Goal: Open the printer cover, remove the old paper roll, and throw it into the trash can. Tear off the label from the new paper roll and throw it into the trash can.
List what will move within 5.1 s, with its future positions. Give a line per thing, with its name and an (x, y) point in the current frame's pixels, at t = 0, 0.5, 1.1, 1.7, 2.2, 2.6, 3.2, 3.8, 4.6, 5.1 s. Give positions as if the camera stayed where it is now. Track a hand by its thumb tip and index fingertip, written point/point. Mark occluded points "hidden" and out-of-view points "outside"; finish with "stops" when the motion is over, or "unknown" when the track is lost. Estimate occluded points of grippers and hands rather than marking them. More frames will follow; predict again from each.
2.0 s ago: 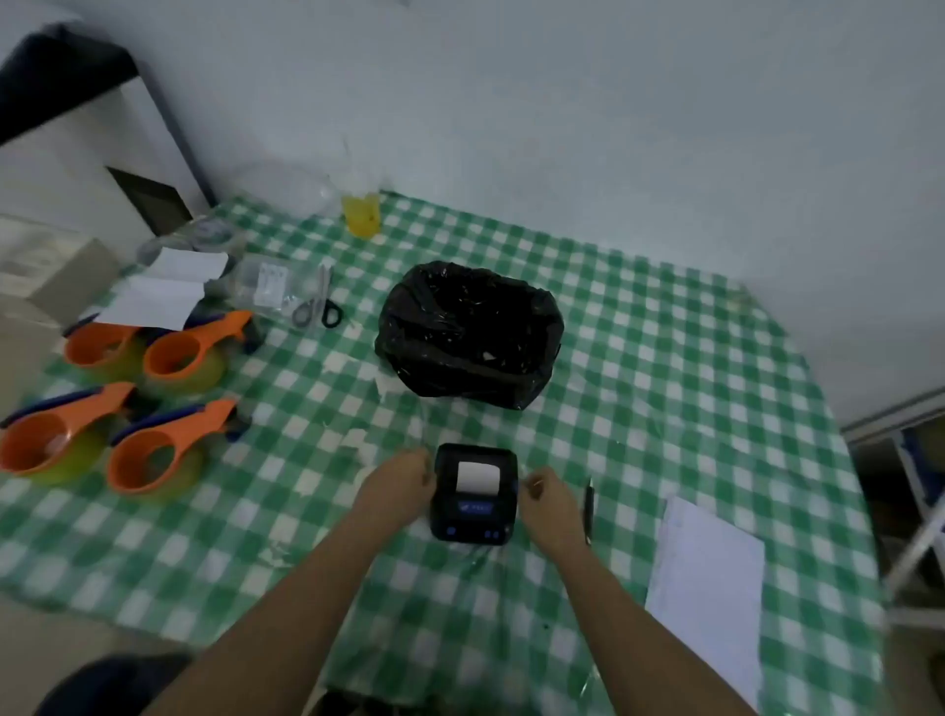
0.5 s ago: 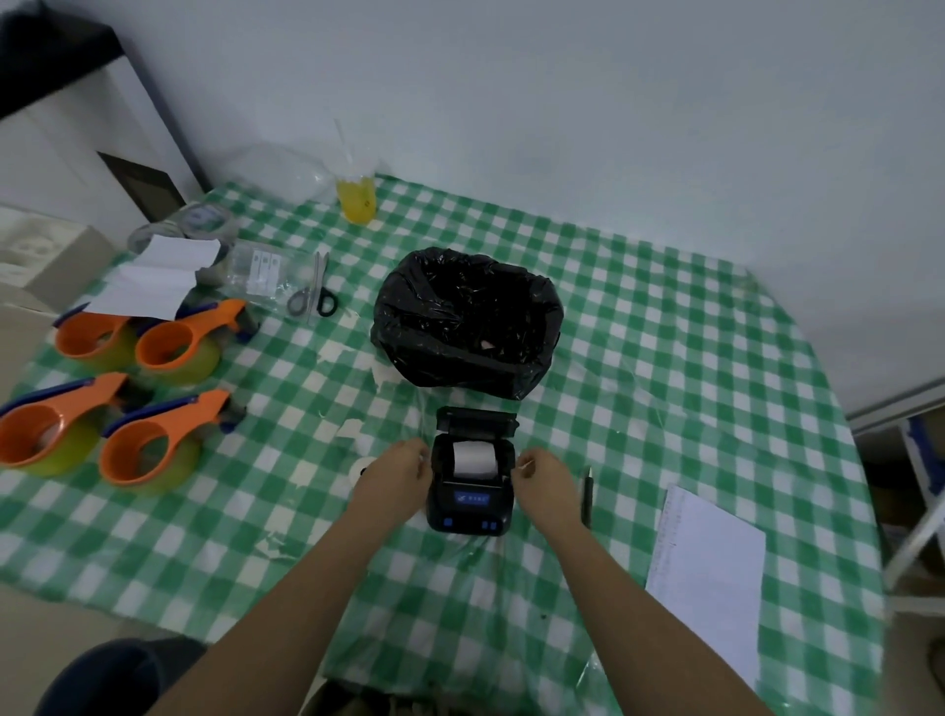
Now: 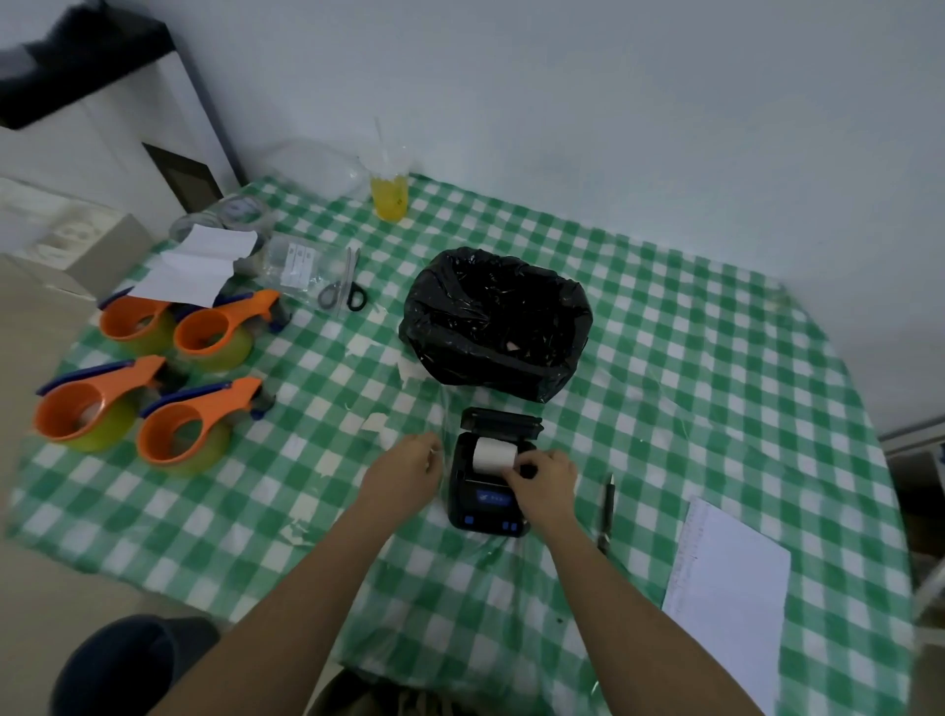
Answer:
thin, loosely wound white paper roll: (495, 456) (540, 338) (516, 344) stops
full white paper roll: (391, 469) (391, 469) (390, 464) (440, 436) (485, 410) (511, 411) (522, 419) (528, 428) (536, 441) (534, 446)
small red-bordered white label: hidden hidden hidden (450, 433) (485, 395) (510, 383) (517, 384) (522, 390) (526, 401) (524, 405)
left hand: (436, 450)/(436, 450) (435, 391)/(439, 399) (408, 485)/(402, 431) (439, 441)/(442, 411) (475, 403)/(482, 362) (500, 388)/(502, 377) (507, 390)/(494, 402) (509, 391)/(505, 390) (525, 406)/(512, 411) (520, 405)/(516, 404)
right hand: (507, 469)/(513, 465) (551, 351)/(557, 364) (490, 401)/(485, 381) (478, 435)/(469, 413) (503, 401)/(495, 383) (531, 378)/(518, 377) (535, 364)/(520, 380) (541, 372)/(526, 392) (546, 375)/(528, 401) (543, 380)/(526, 406)

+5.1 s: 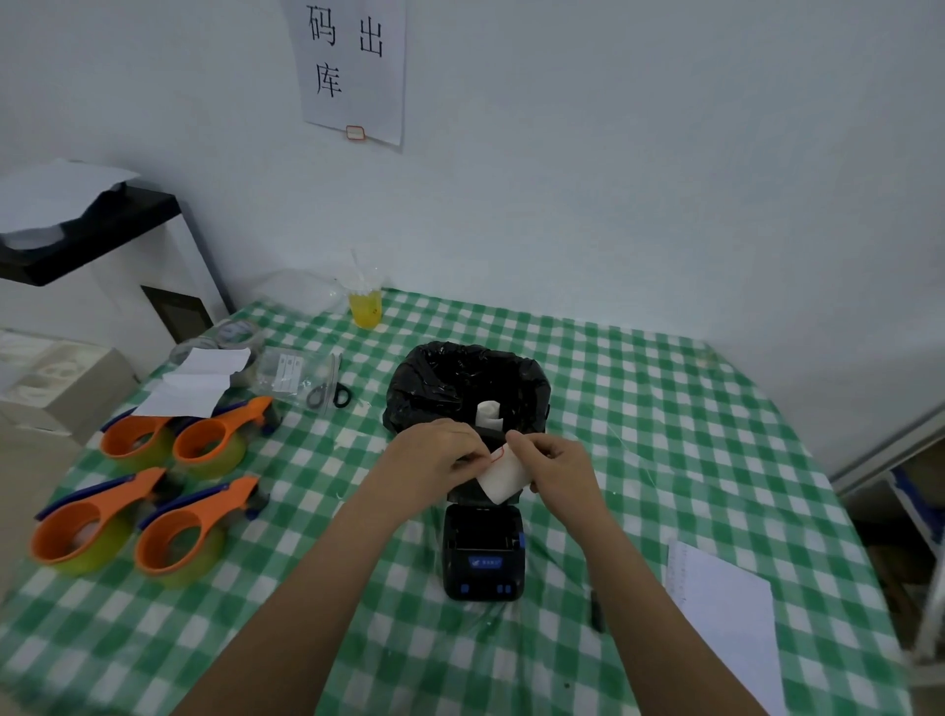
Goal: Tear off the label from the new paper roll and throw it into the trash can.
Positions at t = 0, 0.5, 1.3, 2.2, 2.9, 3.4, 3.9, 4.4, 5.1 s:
full white paper roll: (503, 475) (508, 478) (501, 489) (489, 478) (490, 476) (488, 473) (492, 466) (528, 428) (533, 413)
small red-bordered white label: (496, 455) (501, 456) (498, 468) (488, 457) (482, 453) (481, 447) (483, 438) (487, 386) (492, 405)
left hand: (492, 454)/(489, 456) (495, 458)/(491, 462) (485, 473)/(486, 476) (479, 447)/(483, 453) (476, 437)/(481, 445) (473, 431)/(478, 440) (473, 417)/(479, 426) (487, 374)/(485, 379) (480, 392)/(493, 390)
right hand: (509, 432)/(498, 457) (517, 434)/(504, 459) (506, 450)/(493, 469) (502, 459)/(491, 453) (502, 464)/(491, 451) (500, 462)/(489, 449) (504, 456)/(492, 445) (540, 425)/(534, 412) (544, 411)/(541, 399)

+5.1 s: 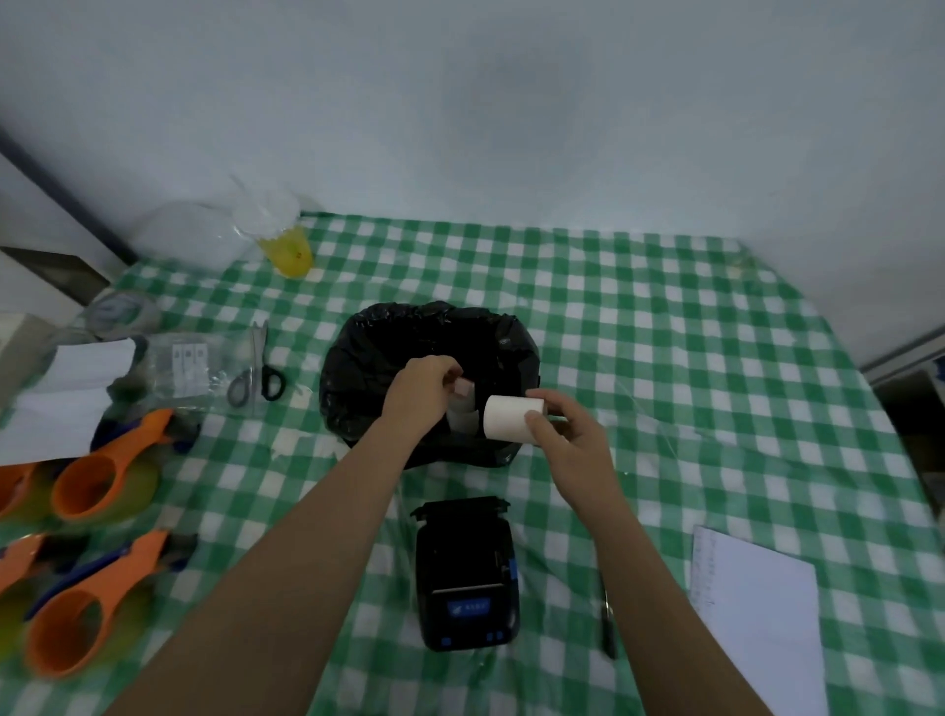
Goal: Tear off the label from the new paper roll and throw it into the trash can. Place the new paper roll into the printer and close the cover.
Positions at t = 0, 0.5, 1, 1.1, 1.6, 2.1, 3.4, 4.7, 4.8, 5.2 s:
full white paper roll: (514, 419) (522, 423) (525, 430) (526, 433) (496, 493) (457, 562) (459, 557) hidden hidden hidden
left hand: (443, 380)/(460, 370) (459, 376)/(459, 374) (441, 370)/(453, 372) (445, 372)/(458, 365) (496, 506)/(489, 442) (453, 576)/(449, 528) (403, 545)/(403, 517) (417, 581)/(439, 546) (417, 587)/(438, 551) (415, 581)/(438, 540)
right hand: (529, 415)/(524, 395) (538, 418)/(533, 399) (541, 424)/(536, 406) (543, 427)/(539, 407) (522, 484)/(508, 463) (484, 560)/(472, 526) (482, 569)/(484, 570) (486, 594)/(484, 587) (483, 590)/(481, 581) (491, 560)/(509, 566)

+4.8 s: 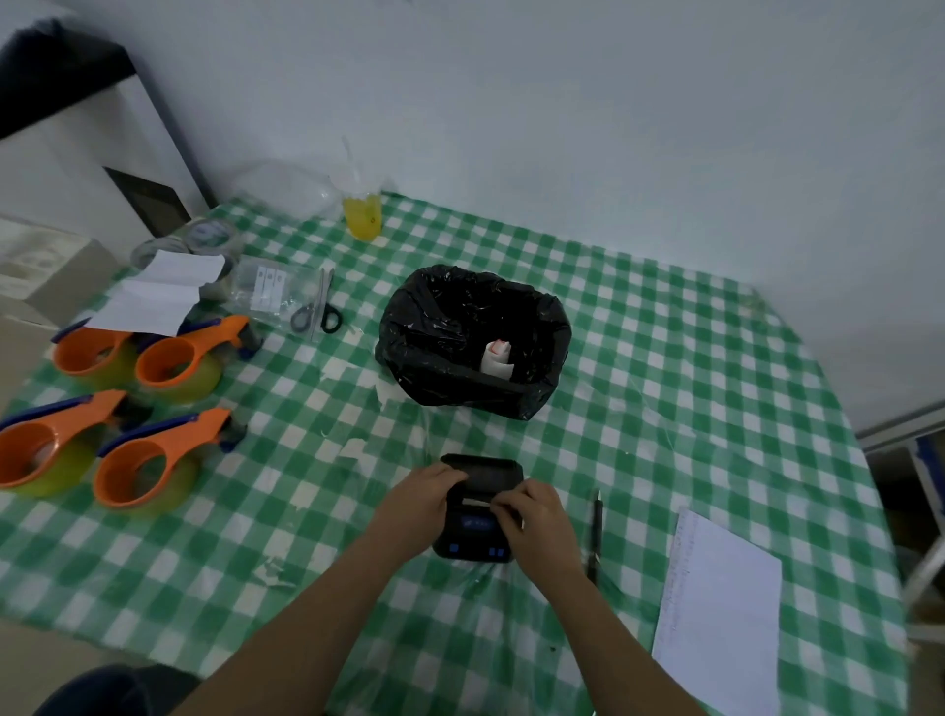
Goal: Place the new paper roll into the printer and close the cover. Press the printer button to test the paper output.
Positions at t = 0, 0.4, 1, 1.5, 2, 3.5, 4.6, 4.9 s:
left hand: (442, 491)/(462, 470) (440, 486)/(463, 461) (456, 479)/(436, 464) (441, 488)/(441, 470) (453, 548)/(444, 495) stops
right hand: (496, 508)/(494, 503) (507, 484)/(521, 493) (503, 496)/(527, 498) (526, 512)/(527, 522) (531, 558)/(524, 558) (533, 572)/(521, 570) (527, 567)/(518, 565) (511, 553)/(524, 555)

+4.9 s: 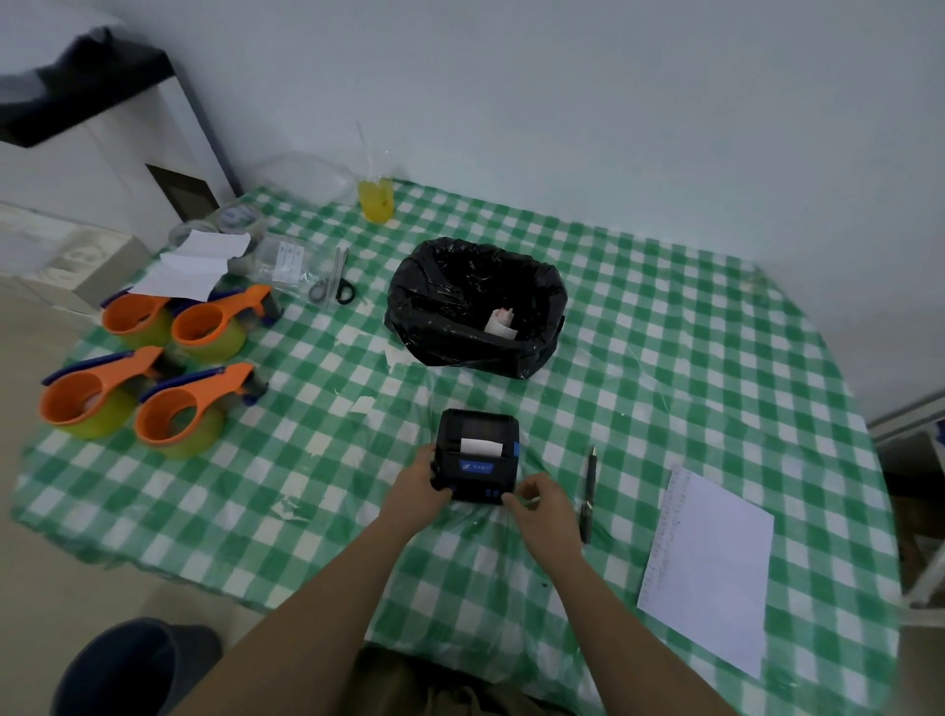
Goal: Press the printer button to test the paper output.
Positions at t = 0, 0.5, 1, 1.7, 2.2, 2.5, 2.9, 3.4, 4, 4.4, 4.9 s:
left hand: (449, 489)/(440, 444) (419, 480)/(411, 452) (420, 482)/(415, 460) (418, 485)/(414, 463) (421, 479)/(419, 461) (413, 474)/(413, 457) (411, 464)/(414, 450) (415, 460)/(417, 445) (415, 458)/(417, 446) (417, 455)/(420, 442) (418, 450)/(419, 440)
right hand: (505, 493)/(517, 496) (496, 493)/(513, 478) (498, 493)/(515, 479) (498, 493)/(512, 481) (512, 488)/(520, 480) (512, 479)/(516, 475) (521, 477)/(522, 474) (523, 469)/(525, 465) (521, 468)/(522, 461) (524, 461)/(524, 456) (528, 460)/(529, 454)

